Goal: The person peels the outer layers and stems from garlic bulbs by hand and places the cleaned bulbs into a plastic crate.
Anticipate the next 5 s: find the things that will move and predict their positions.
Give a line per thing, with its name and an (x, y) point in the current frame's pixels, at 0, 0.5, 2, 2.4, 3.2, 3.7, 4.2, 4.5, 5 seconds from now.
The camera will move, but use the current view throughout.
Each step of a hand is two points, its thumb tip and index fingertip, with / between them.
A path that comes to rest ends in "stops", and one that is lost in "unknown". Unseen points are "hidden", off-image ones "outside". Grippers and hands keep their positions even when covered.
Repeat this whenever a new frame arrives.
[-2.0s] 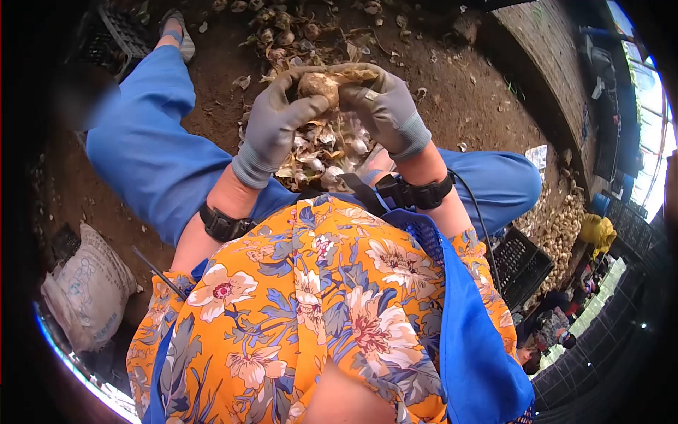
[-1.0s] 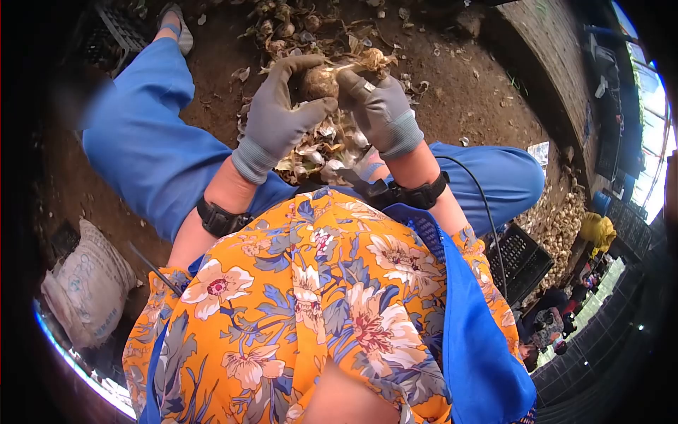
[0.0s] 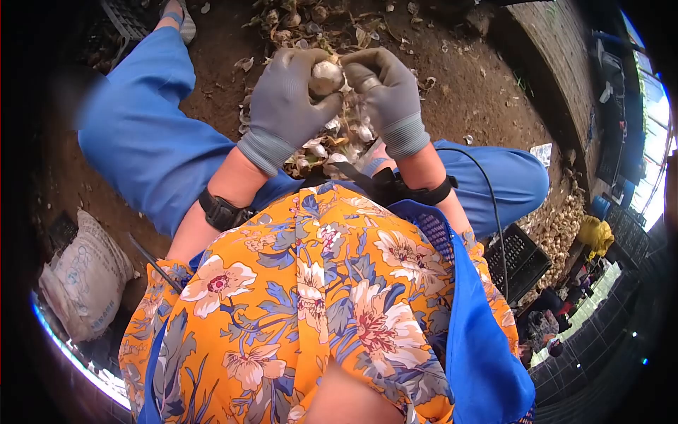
garlic bulb with dry stem: (325, 77) (319, 74) (338, 89) (345, 85) (332, 81) (335, 84) (320, 79) (320, 81) (321, 86)
left hand: (334, 93)/(326, 58) (326, 93)/(320, 50) (331, 93)/(329, 65) (327, 90)/(334, 63) (340, 100)/(335, 62) (338, 100)/(336, 63) (295, 67)/(329, 60) (305, 75)/(330, 60) (292, 78)/(329, 66)
right hand: (349, 66)/(348, 64) (386, 63)/(386, 57) (353, 78)/(354, 73) (378, 66)/(367, 65) (356, 83)/(345, 76) (359, 86)/(349, 73) (384, 82)/(382, 72) (349, 81)/(350, 74) (390, 60)/(396, 55)

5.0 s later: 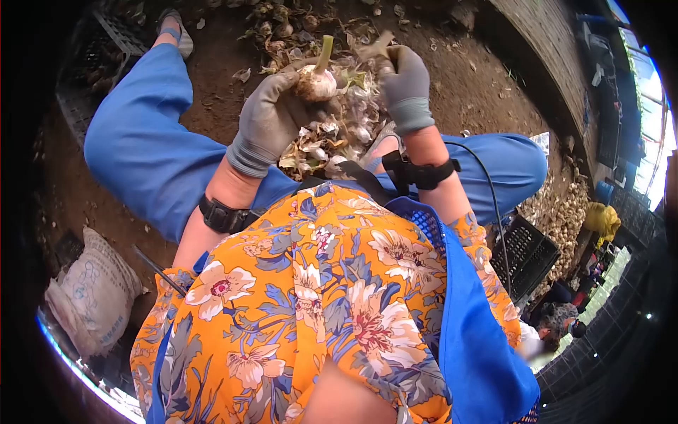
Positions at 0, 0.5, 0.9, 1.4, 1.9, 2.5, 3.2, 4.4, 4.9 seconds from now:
garlic bulb with dry stem: (316, 84) (317, 83) (326, 90) (315, 90) (321, 91) (329, 85) (328, 84) (335, 78) (347, 74)
left hand: (288, 77)/(322, 65) (292, 72)/(319, 64) (297, 82)/(319, 75) (293, 74)/(303, 71) (311, 80)/(310, 79) (316, 84)/(320, 94) (321, 89)/(321, 96) (343, 88)/(327, 90) (307, 93)/(306, 85)
right hand: (379, 58)/(384, 52) (350, 69)/(347, 57) (358, 63)/(360, 60) (317, 105)/(324, 65) (334, 105)/(329, 70) (347, 92)/(340, 67) (350, 79)/(339, 67) (358, 70)/(349, 65) (361, 75)/(349, 68)

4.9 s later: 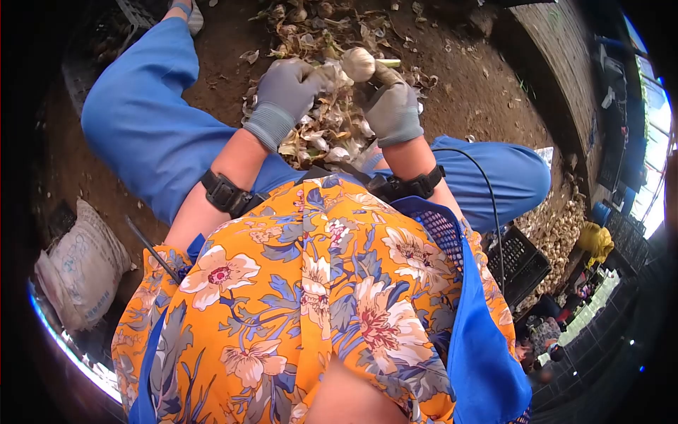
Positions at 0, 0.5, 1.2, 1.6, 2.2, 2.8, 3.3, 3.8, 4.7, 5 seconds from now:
garlic bulb with dry stem: (358, 65) (372, 55) hidden hidden hidden hidden hidden hidden hidden hidden
garlic bulb with short green stem: hidden hidden hidden (355, 52) (339, 69) (331, 72) (337, 62) (354, 60) (324, 61) (330, 61)
left hand: (314, 80)/(314, 72) (312, 85)/(306, 76) (320, 72)/(319, 65) (325, 67)/(320, 26) (331, 89)/(334, 46) (306, 50)/(338, 57) (335, 65)/(335, 55) (324, 59)/(334, 68) (321, 73)/(320, 64) (314, 69)/(320, 58)
right hand: (372, 67)/(361, 59) (382, 53)/(373, 43) (343, 11)/(342, 4) (358, 28)/(345, 31) (365, 54)/(356, 50) (365, 65)/(364, 47) (377, 57)/(367, 50) (392, 55)/(382, 47) (337, 73)/(341, 69) (378, 64)/(382, 60)

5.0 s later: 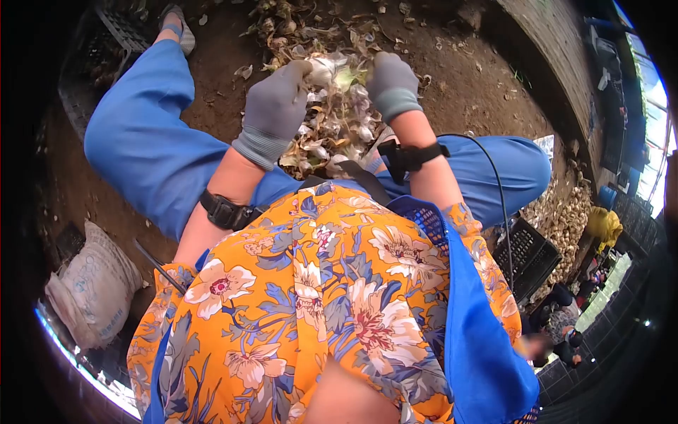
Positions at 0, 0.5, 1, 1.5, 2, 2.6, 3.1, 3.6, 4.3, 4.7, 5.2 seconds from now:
garlic bulb with short green stem: (320, 72) (331, 79) (323, 69) (304, 70) hidden hidden hidden hidden hidden hidden hidden
small garlic bulb with green stem: hidden hidden hidden hidden hidden (302, 47) (306, 68) (308, 71) (316, 71) (311, 69) (318, 76)
left hand: (305, 82)/(309, 70) (301, 85)/(321, 72) (294, 63)/(299, 54) (295, 69)/(306, 62) (283, 65)/(283, 57) (301, 68)/(280, 45) (315, 82)/(302, 49) (282, 51)/(330, 65) (299, 68)/(302, 71) (302, 77)/(299, 70) (299, 94)/(311, 75)
right hand: (369, 69)/(372, 65) (366, 59)/(369, 55) (341, 69)/(336, 63) (370, 61)/(373, 50) outside (323, 25)/(316, 27) (331, 53)/(322, 46) (353, 66)/(341, 55) (396, 49)/(395, 43) (325, 75)/(326, 72) (333, 77)/(337, 75)

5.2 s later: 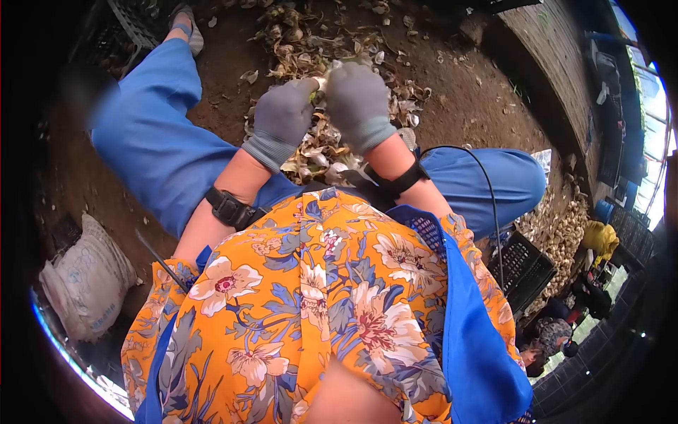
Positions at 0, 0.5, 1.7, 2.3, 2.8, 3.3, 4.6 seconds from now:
small garlic bulb with green stem: (322, 85) (323, 82) (330, 86) (313, 71) hidden hidden hidden
left hand: (304, 101)/(316, 83) (299, 85)/(308, 69) (313, 85)/(314, 74) (289, 74)/(293, 67) (342, 132)/(341, 116) (350, 136)/(348, 120) (340, 96)/(327, 56)
right hand: (337, 86)/(341, 84) (340, 79)/(338, 63) (348, 80)/(349, 71) (368, 64)/(357, 54) outside (314, 125)/(304, 115) (376, 53)/(347, 61)

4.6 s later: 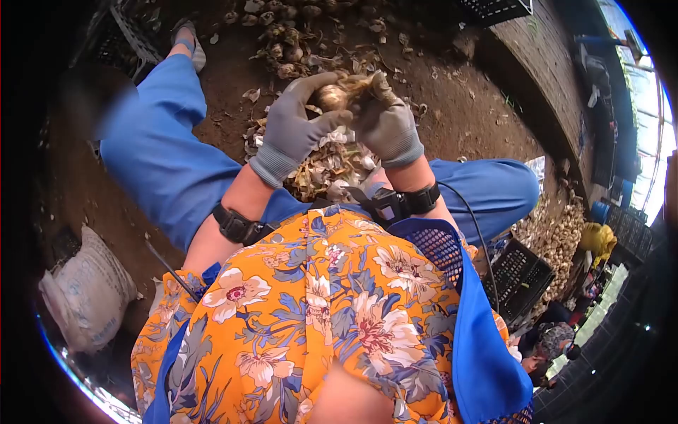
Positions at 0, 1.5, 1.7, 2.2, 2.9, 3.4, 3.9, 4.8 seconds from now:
garlic bulb with long green stem: (333, 100) (332, 123) (333, 113) (325, 114) (327, 95) (327, 99) (328, 108) (323, 107)
left hand: (345, 118)/(331, 79) (335, 126)/(344, 106) (333, 118)/(340, 89) (330, 129)/(335, 100) (304, 98)/(307, 84) (299, 101)/(310, 88) (320, 104)/(323, 93) (313, 105)/(311, 95)
right hand: (378, 77)/(350, 84) (407, 80)/(409, 71) (392, 86)/(385, 74) (343, 110)/(348, 104) (348, 102)/(341, 102) (364, 86)/(355, 83) (342, 94)/(344, 94) (336, 105)/(335, 96)

